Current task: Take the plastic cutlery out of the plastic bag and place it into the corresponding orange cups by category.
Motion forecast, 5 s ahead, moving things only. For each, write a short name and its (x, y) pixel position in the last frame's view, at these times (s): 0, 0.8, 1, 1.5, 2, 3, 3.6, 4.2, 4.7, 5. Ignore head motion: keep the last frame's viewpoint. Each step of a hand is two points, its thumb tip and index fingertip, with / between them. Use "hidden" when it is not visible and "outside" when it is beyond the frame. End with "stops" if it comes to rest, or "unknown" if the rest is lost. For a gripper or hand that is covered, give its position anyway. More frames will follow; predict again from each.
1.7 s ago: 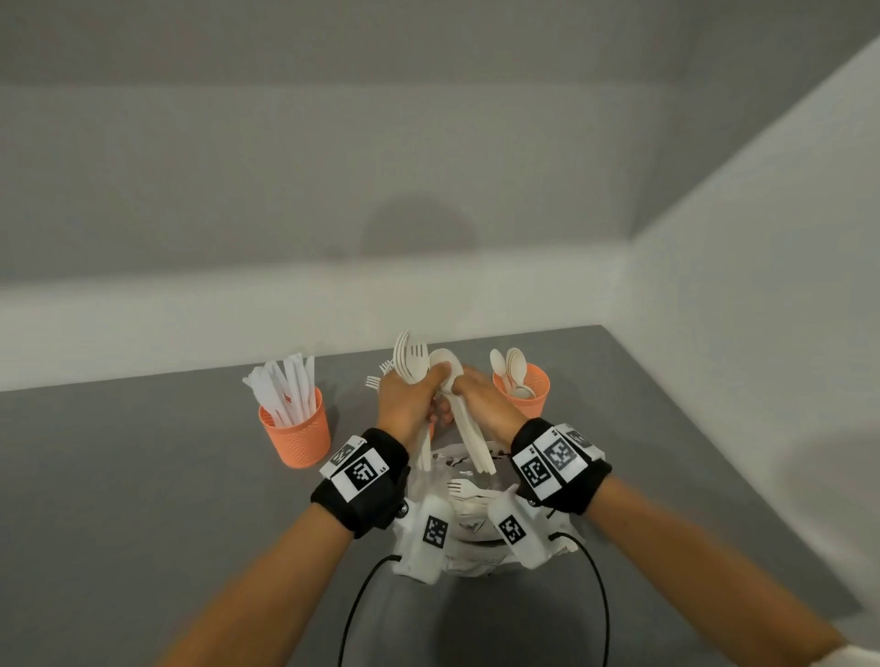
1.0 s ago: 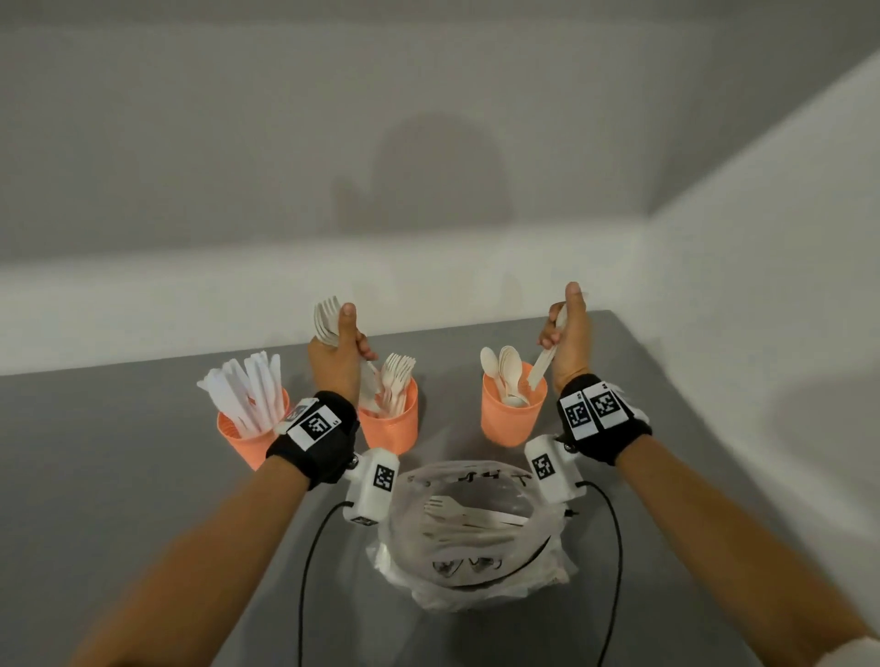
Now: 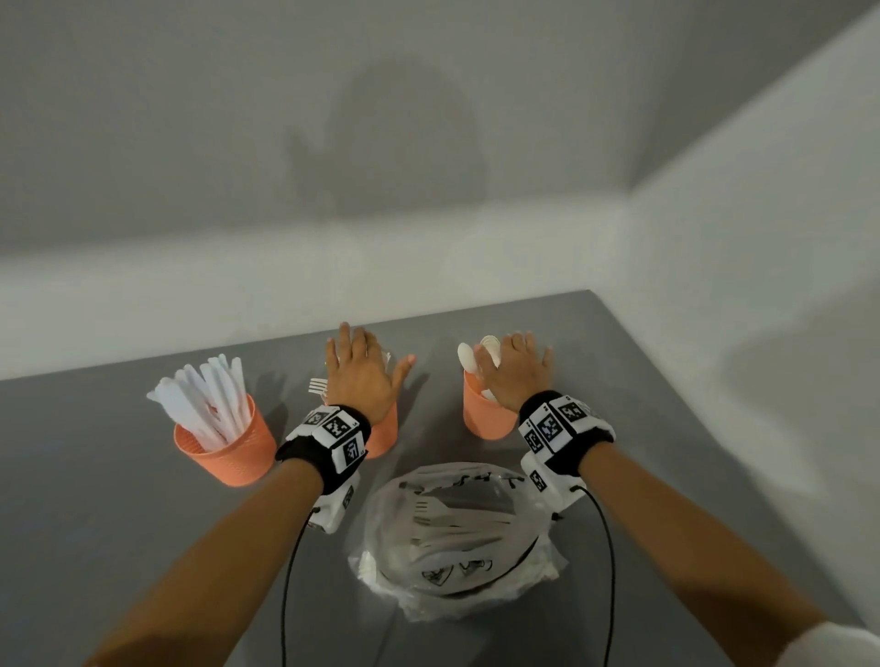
clear printed plastic bag: (458, 540) (452, 548) (444, 549) (432, 553) (430, 562) (413, 625) outside outside stops
bunch of mixed white cutlery: hidden hidden hidden hidden hidden (420, 523) (423, 511) (441, 416) (337, 435) (289, 457)
left hand: (406, 356)/(369, 333) (404, 534)/(413, 504) (375, 524)/(406, 503) (361, 514)/(393, 491) (362, 512)/(392, 490) (371, 547)/(382, 481) (364, 519)/(375, 480) (327, 463)/(350, 464) (279, 455)/(352, 492) (323, 459)/(314, 444)
right hand: (482, 348)/(509, 334) (471, 560)/(450, 504) (459, 556)/(443, 495) (450, 549)/(429, 496) (442, 547)/(443, 502) (404, 572)/(410, 522) (428, 547)/(418, 507) (408, 386)/(422, 397) (278, 427)/(316, 419) (292, 465)/(295, 428)

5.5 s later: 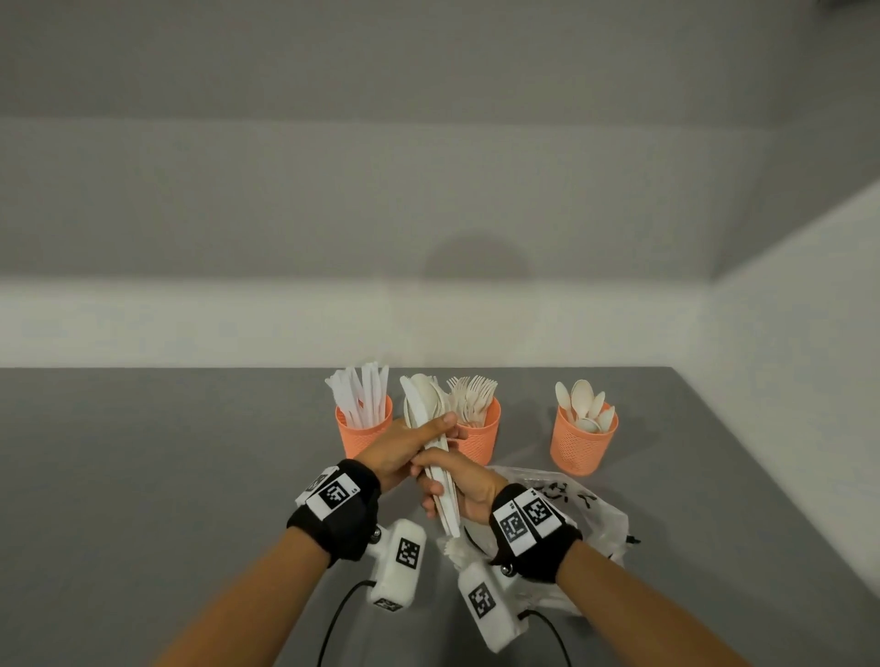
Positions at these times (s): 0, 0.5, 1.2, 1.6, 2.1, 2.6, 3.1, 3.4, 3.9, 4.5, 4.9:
bunch of mixed white cutlery: (436, 450) (456, 449) (469, 453) (455, 451) (464, 462) (469, 456) (458, 452) (465, 446) (472, 425) stops
few white plastic knives: hidden hidden (412, 446) (419, 447) (405, 435) (409, 438) (398, 433) (349, 386) (355, 354) (364, 375) hidden
left hand: (453, 415)/(464, 430) (446, 403)/(431, 398) (456, 393)/(448, 418) (467, 399)/(455, 420) (435, 395)/(438, 397) (436, 398)/(435, 414) (417, 390)/(421, 405) (337, 357)/(349, 359) (363, 321)/(370, 358) (386, 386)/(378, 401) (458, 377)/(450, 377)
right hand: (408, 454)/(413, 470) (431, 434)/(429, 446) (439, 450)/(468, 470) (428, 454)/(429, 462) (439, 445)/(435, 460) (440, 447)/(444, 450) (433, 446)/(439, 447) (441, 437)/(445, 446) (466, 396)/(453, 428) (460, 403)/(454, 426) (452, 410)/(451, 420)

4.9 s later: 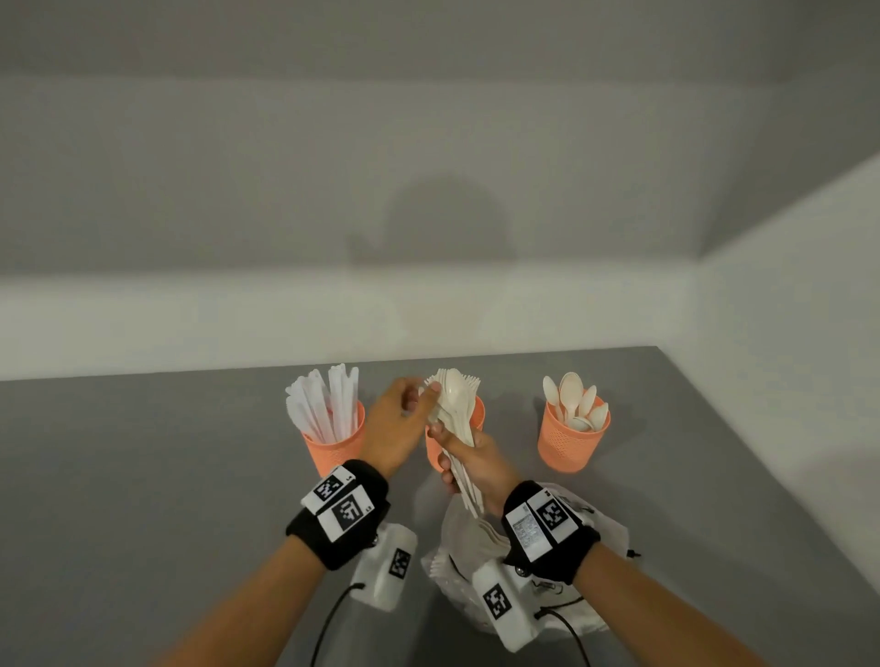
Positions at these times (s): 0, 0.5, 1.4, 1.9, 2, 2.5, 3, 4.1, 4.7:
bunch of mixed white cutlery: (459, 440) (460, 463) (462, 468) (464, 466) (465, 466) (529, 421) (595, 372) (573, 389) (562, 400)
bunch of white plastic forks: hidden hidden hidden hidden hidden (426, 444) (437, 390) (470, 395) hidden
left hand: (436, 385)/(428, 382) (432, 411)/(424, 420) (446, 424)/(443, 412) (459, 422)/(458, 437) (454, 425)/(460, 435) (427, 397)/(436, 408) (458, 347)/(453, 369) (477, 376)/(474, 367) (527, 373)/(541, 343)
right hand: (431, 422)/(431, 431) (448, 433)/(428, 467) (459, 429)/(439, 465) (461, 426)/(441, 446) (460, 427)/(443, 442) (508, 401)/(492, 425) (571, 359)/(588, 391) (562, 386)/(565, 411) (545, 400)/(559, 418)

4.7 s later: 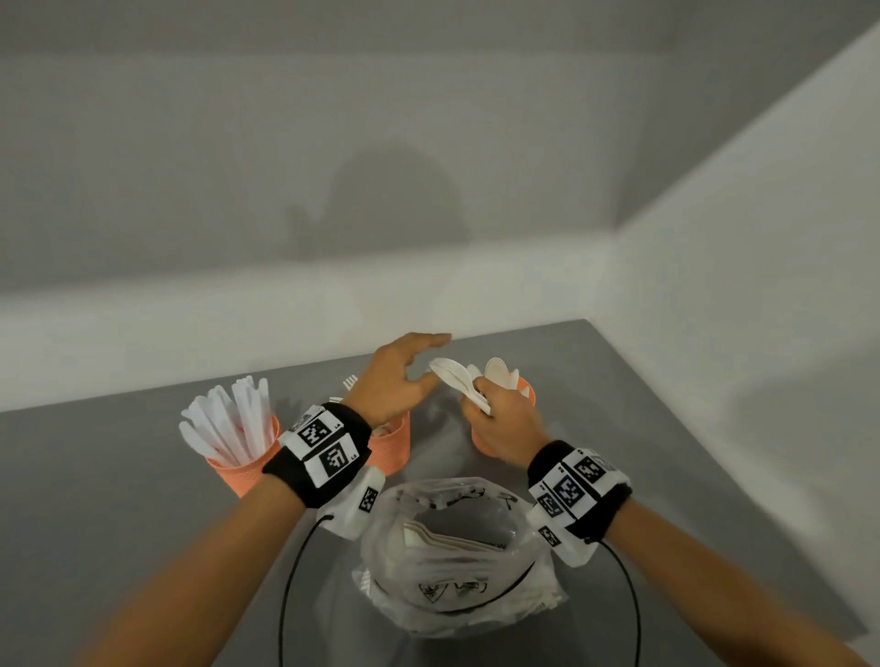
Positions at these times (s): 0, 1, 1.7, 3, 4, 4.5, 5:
bunch of mixed white cutlery: (477, 393) (527, 392) (521, 357) hidden hidden hidden hidden
single white plastic fork: hidden (361, 338) (386, 381) hidden hidden hidden hidden
left hand: (437, 371)/(451, 337) (321, 297)/(338, 291) (368, 421)/(375, 415) (416, 400)/(398, 359) (415, 513)/(408, 515) (377, 533)/(398, 509) (382, 528)/(403, 503)
right hand: (461, 395)/(475, 413) (520, 389)/(505, 392) (507, 360)/(507, 358) (506, 365)/(524, 326) (430, 545)/(437, 544) (415, 588)/(431, 539) (437, 578)/(426, 543)

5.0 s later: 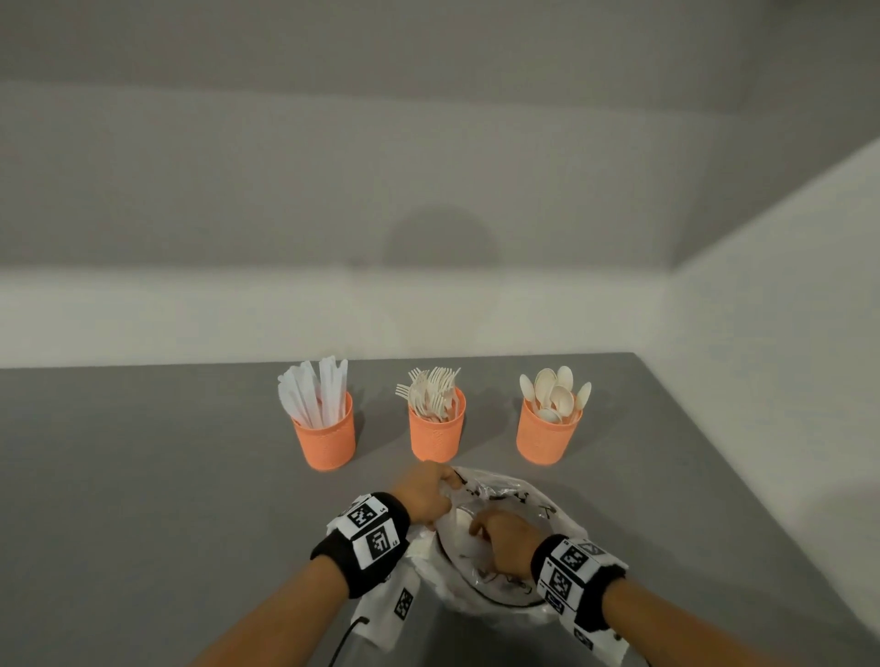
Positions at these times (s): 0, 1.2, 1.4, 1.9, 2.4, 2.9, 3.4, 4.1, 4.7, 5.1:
clear printed plastic bag: (492, 547) (490, 550) (488, 551) (493, 555) (497, 556) (497, 594) stops
bunch of mixed white cutlery: hidden hidden hidden (487, 511) (522, 445) (453, 404) (433, 432) (405, 421) (416, 433) (434, 441)
left hand: (440, 500)/(459, 484) (451, 493)/(463, 480) (447, 493)/(466, 480) (434, 482)/(452, 473) (456, 467)/(462, 472) (409, 424)/(457, 444) (455, 414)/(451, 429) (426, 395)/(424, 403) (438, 401)/(417, 397) (405, 379)/(409, 403)
right hand: (482, 558)/(473, 527) (462, 545)/(474, 548) (458, 542)/(467, 540) (473, 532)/(476, 532) (490, 408)/(500, 419) (434, 372)/(439, 382) (407, 423)/(405, 436) (388, 455)/(399, 422) (408, 459)/(397, 450) (410, 430)/(396, 446)

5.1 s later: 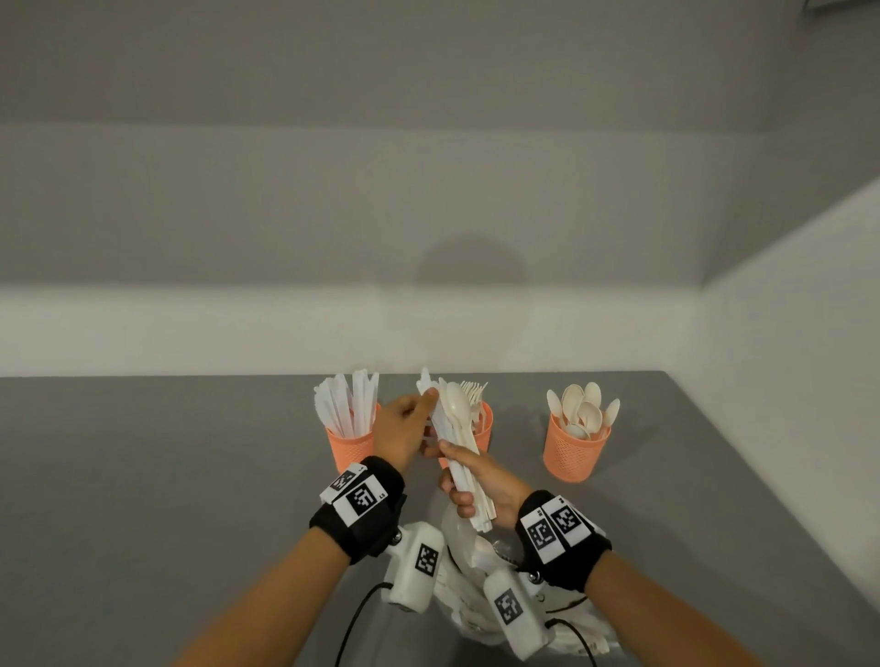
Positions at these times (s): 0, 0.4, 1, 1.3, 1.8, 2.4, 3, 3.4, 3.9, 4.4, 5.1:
bunch of mixed white cutlery: (459, 450) (460, 448) (468, 452) (471, 452) (469, 456) (470, 452) (466, 456) (467, 450) (463, 434) (467, 424) (476, 422)
bunch of white plastic knives: hidden hidden (435, 437) (418, 439) (414, 445) (416, 434) (400, 426) (397, 412) (414, 440) (338, 375) (354, 390)
left hand: (433, 389)/(435, 412) (433, 397)/(429, 419) (440, 408)/(445, 430) (405, 402)/(423, 421) (452, 421)/(441, 439) (411, 406)/(430, 416) (434, 391)/(434, 409) (419, 385)/(427, 393) (439, 409)/(443, 430) (354, 344)/(357, 376) (372, 377)/(363, 372)
right hand: (436, 438)/(423, 453) (440, 440)/(436, 452) (445, 435)/(429, 454) (446, 439)/(431, 457) (444, 438)/(432, 455) (441, 450)/(427, 456) (438, 456)/(418, 458) (451, 429)/(437, 447) (441, 415)/(433, 429) (448, 406)/(448, 431) (459, 406)/(455, 429)

